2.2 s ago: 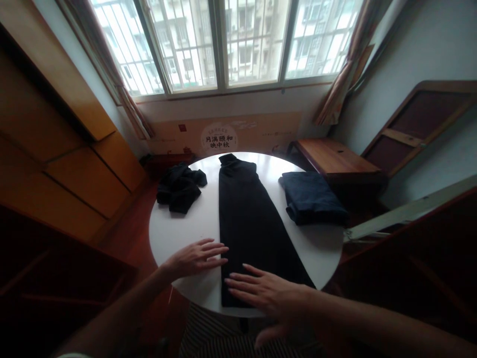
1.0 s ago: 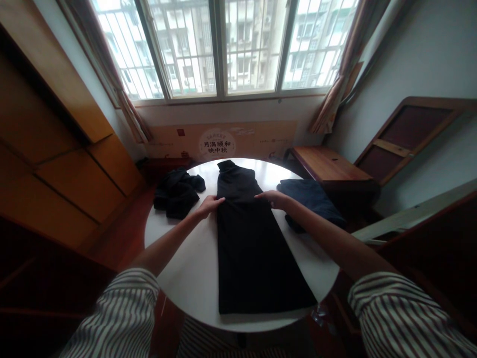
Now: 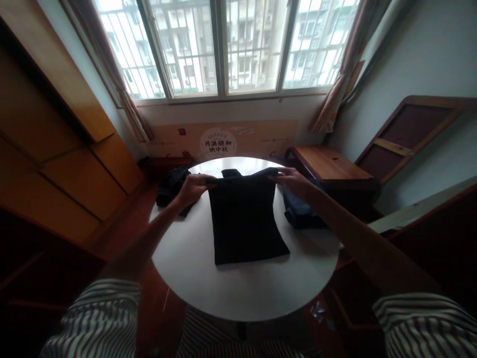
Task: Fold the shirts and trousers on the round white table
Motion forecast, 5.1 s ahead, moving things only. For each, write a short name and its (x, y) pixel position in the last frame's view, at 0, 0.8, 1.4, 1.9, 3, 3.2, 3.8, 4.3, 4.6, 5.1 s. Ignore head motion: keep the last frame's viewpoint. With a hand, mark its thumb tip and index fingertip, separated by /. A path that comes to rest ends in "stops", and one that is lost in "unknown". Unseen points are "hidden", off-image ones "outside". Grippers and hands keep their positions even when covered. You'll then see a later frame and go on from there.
black high-neck shirt: (244, 211) (233, 223) (234, 229) (234, 229) (234, 229) (234, 229) (236, 234) (234, 189) (239, 167) (240, 230)
left hand: (217, 187)/(216, 181) (209, 185)/(204, 180) (206, 260)/(217, 252) (219, 252)/(221, 255) (239, 291)/(253, 263) (240, 299)/(254, 268) (219, 192)/(218, 190) (214, 164)/(208, 167) (209, 183)/(216, 180) (213, 214)/(212, 220)
right hand: (268, 178)/(268, 175) (253, 185)/(255, 184) (256, 231)/(260, 210) (253, 213)/(252, 209) (232, 198)/(231, 192) (232, 196)/(232, 190) (242, 187)/(245, 187) (257, 159)/(258, 157) (275, 177)/(269, 175) (268, 222)/(258, 217)

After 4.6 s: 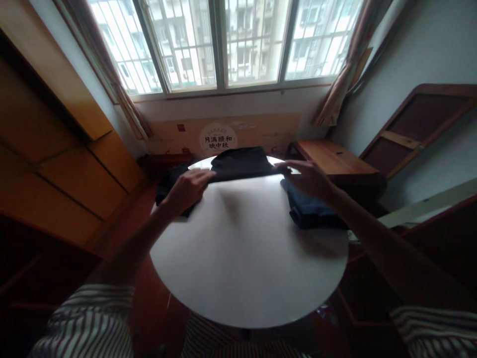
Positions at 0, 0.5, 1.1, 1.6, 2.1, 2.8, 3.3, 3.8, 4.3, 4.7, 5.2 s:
black high-neck shirt: (241, 165) (243, 231) (243, 230) (241, 229) (241, 228) (240, 228) (243, 226) (243, 226) (243, 226) (242, 230) (245, 231)
left hand: (210, 183)/(217, 179) (214, 215)/(214, 221) (222, 191)/(218, 187) (212, 190)/(210, 186) (209, 192)/(209, 189) (204, 191)/(205, 188) (230, 203)/(232, 195) (246, 198)/(248, 191) (221, 219)/(220, 205) (211, 211)/(205, 206) (218, 214)/(214, 204)
right hand: (280, 175)/(274, 173) (273, 223)/(262, 217) (249, 204)/(254, 192) (251, 202)/(254, 191) (259, 197)/(260, 192) (256, 197)/(254, 188) (226, 277)/(213, 248) (230, 252)/(225, 250) (243, 204)/(243, 195) (251, 200)/(259, 199) (252, 220)/(254, 214)

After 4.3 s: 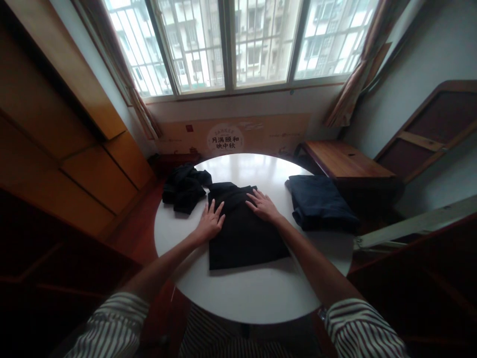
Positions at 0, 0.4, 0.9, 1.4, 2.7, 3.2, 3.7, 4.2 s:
black high-neck shirt: (243, 229) (242, 228) (244, 228) (239, 215) (250, 224) (243, 223) (242, 221) (235, 224)
left hand: (224, 217)/(223, 203) (215, 209)/(209, 205) (221, 212)/(217, 203) (209, 218)/(207, 207) (247, 251)/(250, 222) (217, 203)/(221, 200) (215, 206)/(222, 205) (223, 212)/(229, 206)
right hand: (246, 204)/(247, 195) (254, 200)/(262, 199) (254, 220)/(256, 213) (265, 208)/(264, 199) (267, 203)/(268, 205) (263, 208)/(263, 200) (222, 240)/(221, 240) (236, 217)/(233, 209)

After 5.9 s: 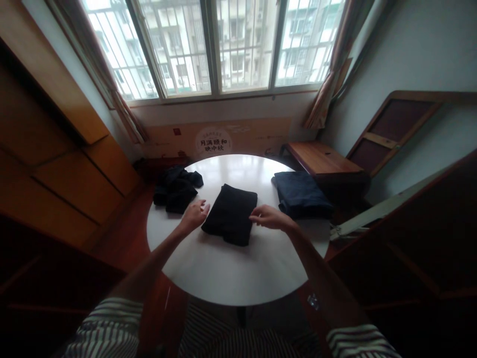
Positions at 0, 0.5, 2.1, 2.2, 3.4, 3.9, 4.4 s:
black high-neck shirt: (231, 214) (233, 213) (301, 186) (300, 188) stops
left hand: (209, 205)/(208, 202) (226, 216)/(222, 216) (293, 196)/(285, 187) (296, 198)/(291, 189) (325, 229)/(325, 215) (272, 248)/(269, 248) (203, 187)/(200, 183)
right hand: (249, 219)/(252, 222) (239, 196)/(246, 198) unknown

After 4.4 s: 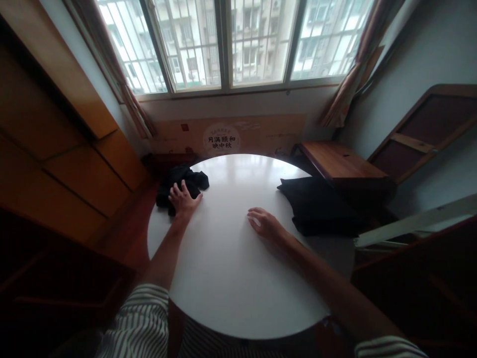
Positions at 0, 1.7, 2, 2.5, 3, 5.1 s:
black polo shirt: (181, 189) (229, 236) (231, 219) (240, 215) (242, 182) (227, 226)
left hand: (208, 192)/(204, 187) (223, 233)/(232, 224) (215, 200)/(224, 201) (210, 210)/(214, 203) (144, 124)/(142, 123) (147, 301)/(149, 301)
right hand: (249, 219)/(244, 218) (248, 236)/(243, 207) (249, 222)/(250, 224) (277, 194)/(273, 196) unknown

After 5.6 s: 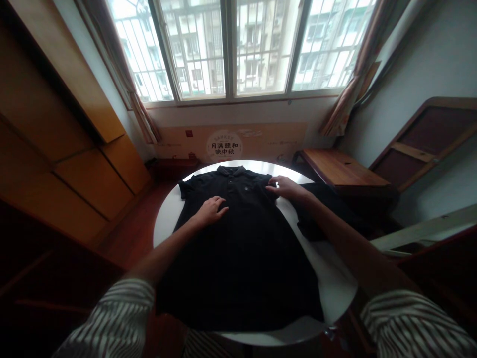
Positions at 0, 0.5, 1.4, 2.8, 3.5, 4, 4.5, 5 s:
left hand: (227, 208)/(226, 202) (238, 190)/(234, 182) (239, 192)/(238, 189) (201, 233)/(193, 236) (223, 172)/(218, 171) (214, 190)/(220, 186) (211, 170)/(211, 161) (219, 183)/(222, 182)
right hand: (267, 188)/(269, 186) (272, 179)/(270, 176) (266, 240)/(266, 237) (285, 215)/(285, 218) (251, 183)/(250, 181) (251, 181)/(247, 180) (248, 167)/(247, 164) (248, 168)/(246, 164)

